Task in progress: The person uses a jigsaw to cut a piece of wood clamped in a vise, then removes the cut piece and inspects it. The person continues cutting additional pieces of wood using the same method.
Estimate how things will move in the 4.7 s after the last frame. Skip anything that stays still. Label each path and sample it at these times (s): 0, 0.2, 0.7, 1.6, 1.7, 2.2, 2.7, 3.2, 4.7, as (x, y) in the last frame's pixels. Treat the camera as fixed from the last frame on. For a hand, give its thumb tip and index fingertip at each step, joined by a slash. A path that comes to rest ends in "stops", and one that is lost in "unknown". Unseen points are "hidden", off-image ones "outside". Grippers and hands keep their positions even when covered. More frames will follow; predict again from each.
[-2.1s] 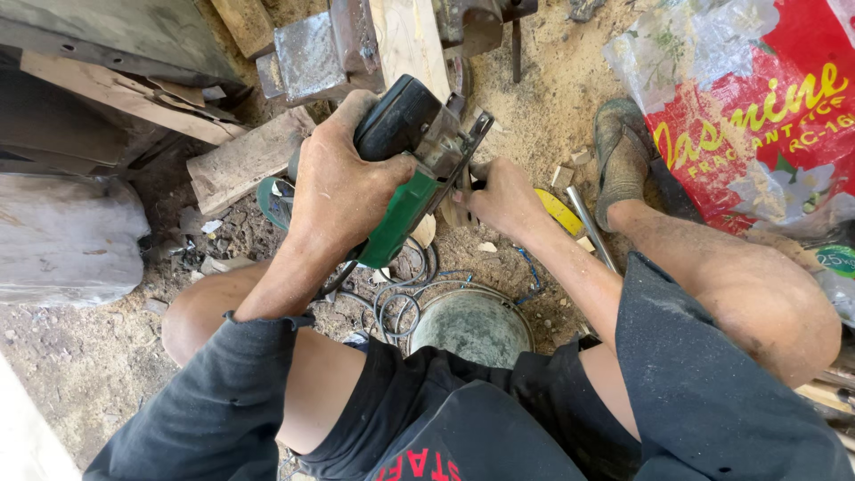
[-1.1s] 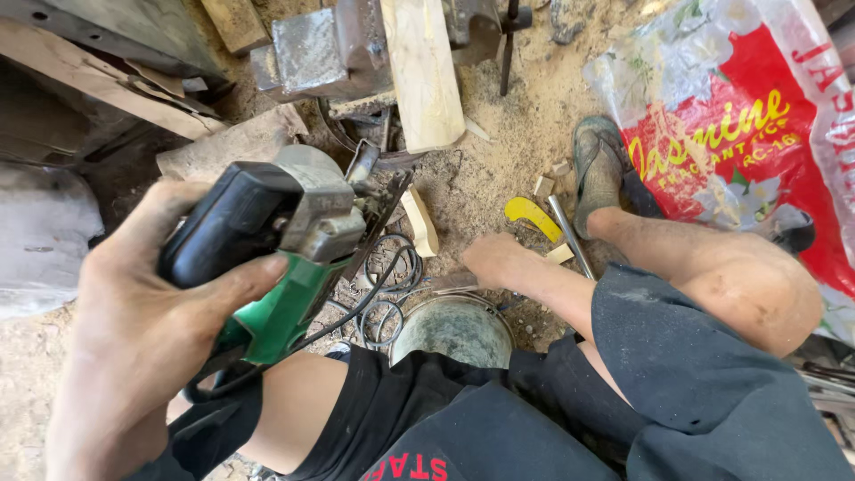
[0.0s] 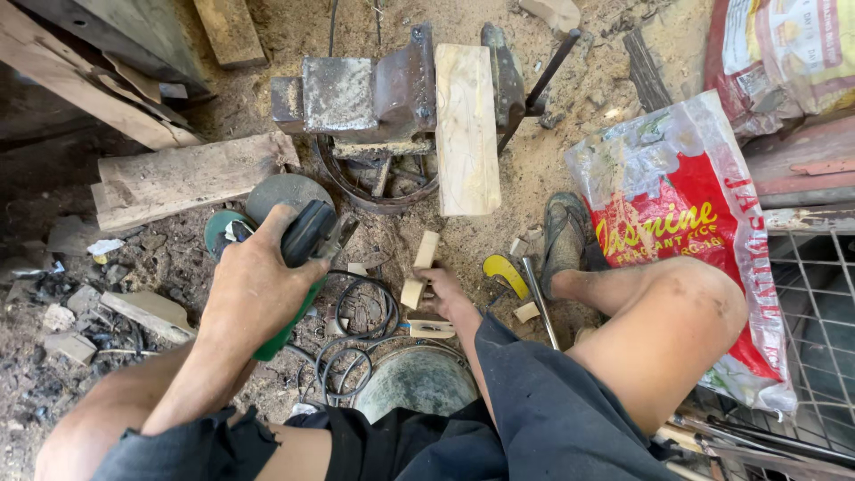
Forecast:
green and black jigsaw: (305, 261) (332, 270) (405, 289) (403, 296) (406, 300) (413, 293) (427, 298) (449, 301) (507, 307)
curved pale wooden handle piece: (421, 267) (457, 254) (555, 228) (555, 209) (600, 114) outside stops
left hand: (323, 263)/(298, 224) (352, 269)/(331, 227) (421, 296)/(414, 258) (426, 310)/(432, 269) (427, 318)/(431, 272) (429, 308)/(430, 263) (441, 254)/(411, 248) (457, 255)/(449, 259) (640, 334)/(651, 318)
right hand: (418, 269)/(421, 261) (462, 256)/(449, 245) (580, 245)/(548, 222) (570, 202)/(574, 197) (660, 117)/(644, 118) (484, 288)/(498, 284) (432, 313)/(424, 283) (444, 276)/(438, 271) (466, 280)/(473, 273)

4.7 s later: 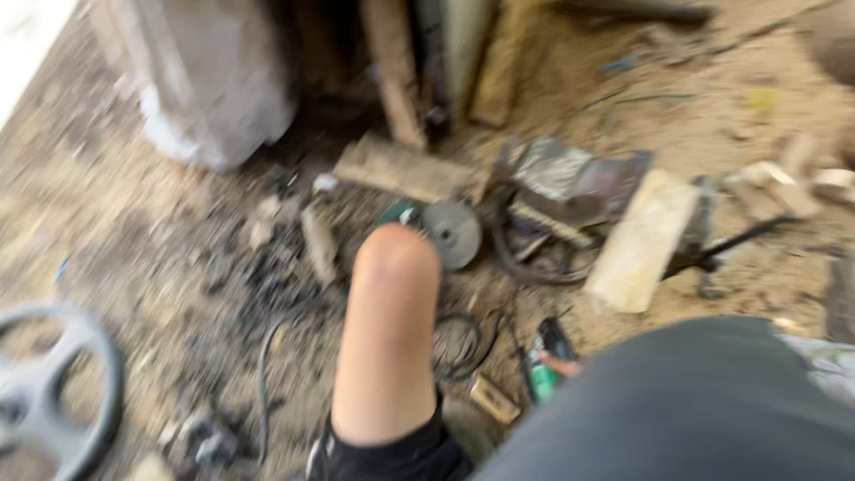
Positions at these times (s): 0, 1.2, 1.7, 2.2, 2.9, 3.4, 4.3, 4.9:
green and black jigsaw: (548, 361) (642, 317) (650, 298) (636, 283) (639, 278) (635, 274) stops
left hand: (668, 427)/(684, 420) (571, 230)/(562, 232) (575, 242)/(570, 247) (572, 248)/(572, 239) (571, 245)/(568, 240) (569, 243)/(567, 242) stops
right hand: (527, 318)/(533, 319) (664, 340)/(663, 328) (673, 316)/(673, 302) (649, 292)/(656, 295) (645, 301)/(656, 301) (649, 295)/(656, 292) stops

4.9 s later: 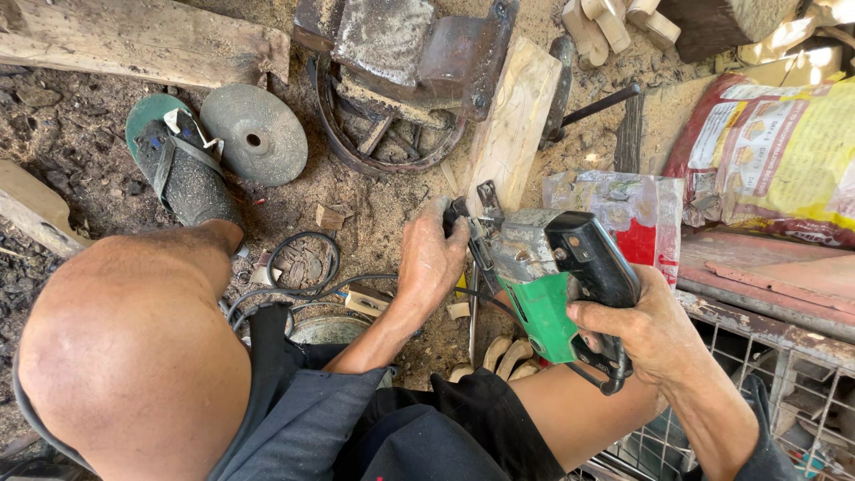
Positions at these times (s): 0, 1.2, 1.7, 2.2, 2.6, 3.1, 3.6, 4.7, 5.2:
left hand: (462, 219)/(456, 217) (461, 209)/(456, 206) (463, 205)/(459, 201) (467, 215)/(462, 199) (464, 217)/(467, 195) (464, 211)/(470, 188) (465, 208)/(471, 187) (464, 202)/(470, 186) (464, 199)/(472, 176)
right hand: (571, 314)/(575, 299) (568, 308)/(573, 298) (559, 310)/(563, 297) (558, 303)/(561, 294) (561, 304)/(562, 290) (562, 300)/(561, 284) (564, 297)/(568, 284) (557, 294)/(561, 283) (556, 291)/(561, 278)

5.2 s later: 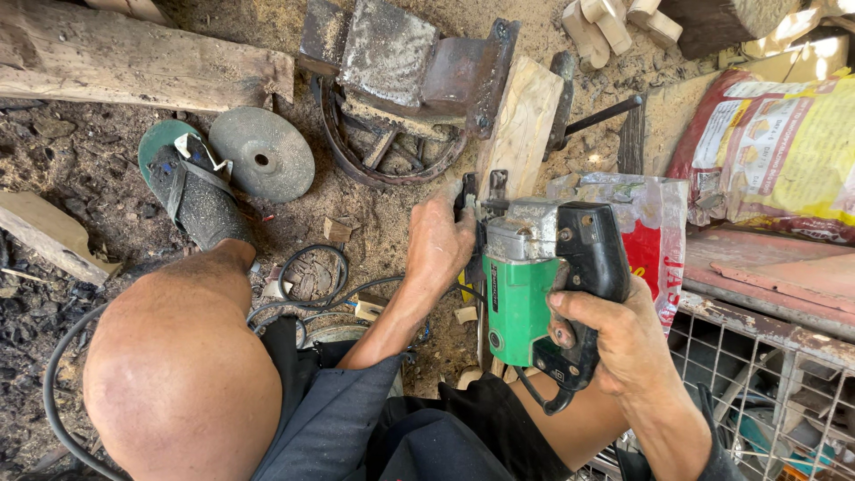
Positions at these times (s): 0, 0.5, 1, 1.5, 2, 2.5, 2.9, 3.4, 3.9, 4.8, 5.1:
green and black jigsaw: (541, 277) (543, 275) (544, 271) (540, 251) (689, 349) (616, 321) (589, 319) (582, 318) (628, 322) (614, 293) (614, 287)
left hand: (464, 208)/(472, 185) (464, 207)/(468, 194) (465, 204)/(469, 189) (464, 189)/(464, 173) (417, 183)/(426, 178) (468, 198)/(479, 200) (510, 229)/(452, 180) (513, 236)/(458, 175) stops
right hand: (556, 300)/(560, 287) (558, 298)/(563, 286) (559, 297)/(560, 285) (551, 276)/(555, 266) (765, 414)/(747, 426) (638, 331)/(641, 317) (597, 344)/(600, 322) (591, 337)/(592, 319) (653, 355)/(653, 337) (631, 322)/(628, 305) (633, 312)/(636, 304)

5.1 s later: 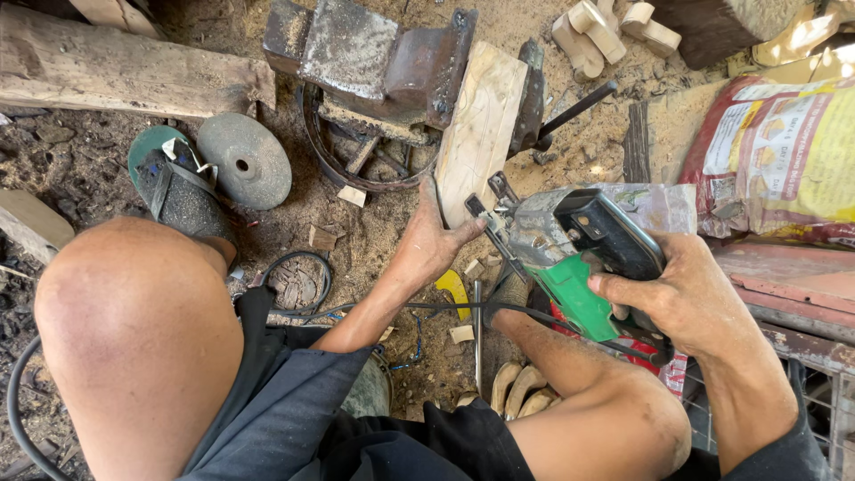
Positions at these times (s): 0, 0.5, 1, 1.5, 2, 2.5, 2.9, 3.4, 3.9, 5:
green and black jigsaw: (574, 261) (573, 252) (573, 242) (568, 237) (567, 236) (565, 236) (560, 235) (557, 235) (554, 235) (535, 246)
left hand: (485, 220)/(420, 166) (481, 216)/(425, 172) (480, 217)/(418, 178) (482, 221)/(424, 179) (484, 220)/(423, 178) (480, 221)/(427, 184) (477, 220)/(430, 185) (476, 217)/(430, 180) (479, 221)/(431, 180) (479, 227)/(422, 182)
right hand: (594, 285)/(601, 279) (592, 281)/(597, 272) (596, 274)/(604, 269) (592, 268)/(605, 262) (595, 269)/(600, 254) (592, 268)/(592, 250) (586, 266)/(588, 250) (580, 265)/(583, 250) (580, 268)/(584, 255) (554, 264)/(567, 253)

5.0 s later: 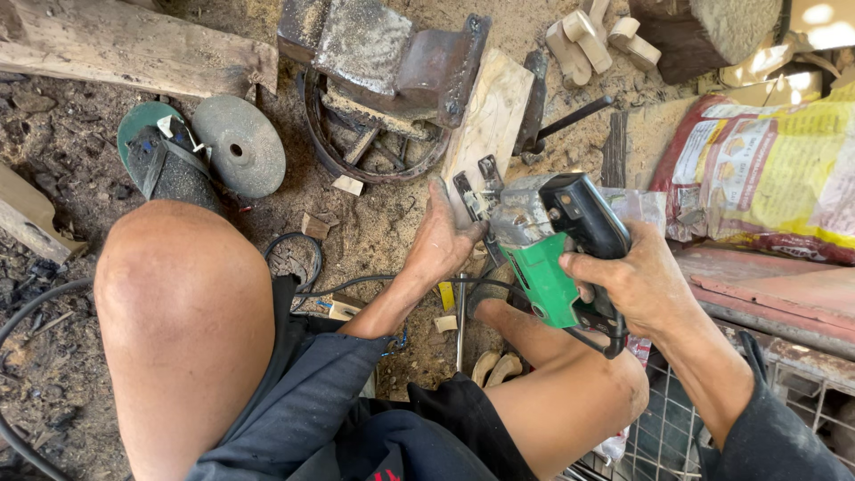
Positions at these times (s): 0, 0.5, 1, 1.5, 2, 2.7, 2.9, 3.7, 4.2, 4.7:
green and black jigsaw: (548, 244) (538, 246) (528, 245) (526, 236) (525, 227) (528, 226) (530, 222) (531, 216) (531, 211) (532, 207)
left hand: (486, 223)/(431, 177) (477, 214)/(432, 177) (474, 209)/(434, 178) (473, 203)/(435, 178) (473, 204)/(438, 179) (473, 201)/(444, 180) (472, 198)/(445, 181) (472, 191)/(446, 177) (473, 188)/(453, 186) (473, 181)/(452, 177)
right hand: (565, 262)/(576, 253) (558, 255)/(559, 250) (544, 251)/(551, 250) (543, 245)/(550, 242) (545, 238)/(554, 233) (542, 237)/(547, 233) (541, 235)/(545, 231) (542, 232)/(547, 226) (541, 226)/(547, 220) (542, 223)/(547, 216)

